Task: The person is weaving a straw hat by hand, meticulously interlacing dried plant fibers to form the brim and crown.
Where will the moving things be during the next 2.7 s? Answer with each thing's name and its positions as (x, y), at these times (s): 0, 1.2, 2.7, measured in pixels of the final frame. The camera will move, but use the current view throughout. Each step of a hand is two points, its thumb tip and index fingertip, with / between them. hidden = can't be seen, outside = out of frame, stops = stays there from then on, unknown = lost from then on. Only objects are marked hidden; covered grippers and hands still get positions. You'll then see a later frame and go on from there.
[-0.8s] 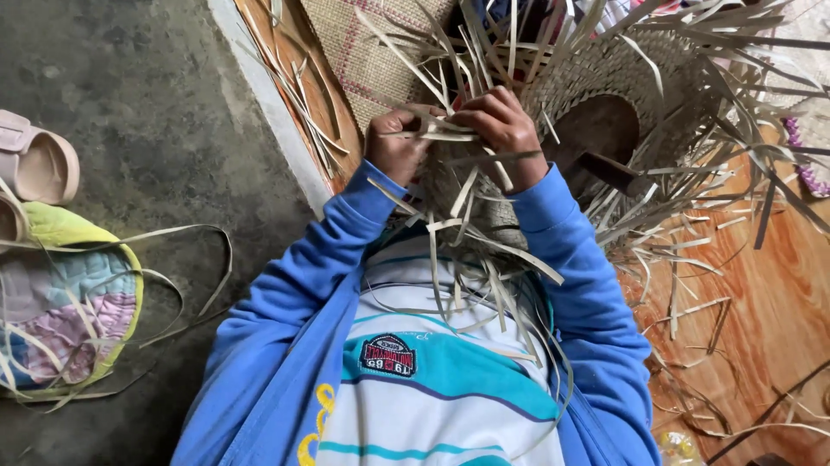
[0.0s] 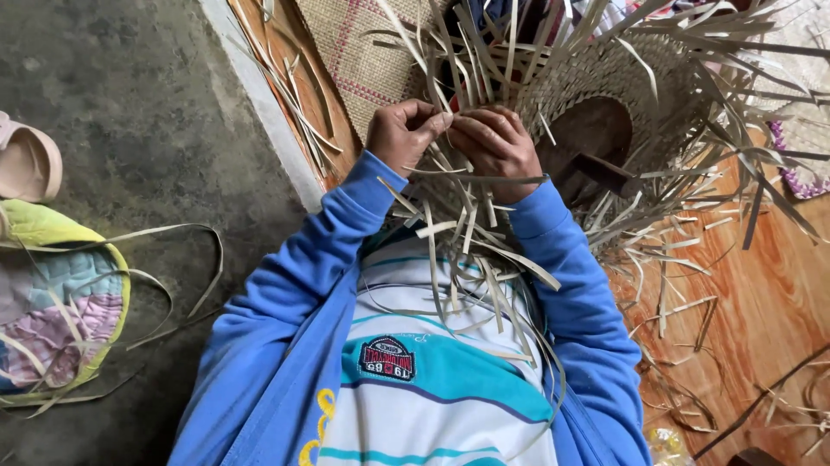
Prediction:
right hand: (450, 133)/(447, 133) (467, 105)/(472, 94) (465, 107)/(474, 90)

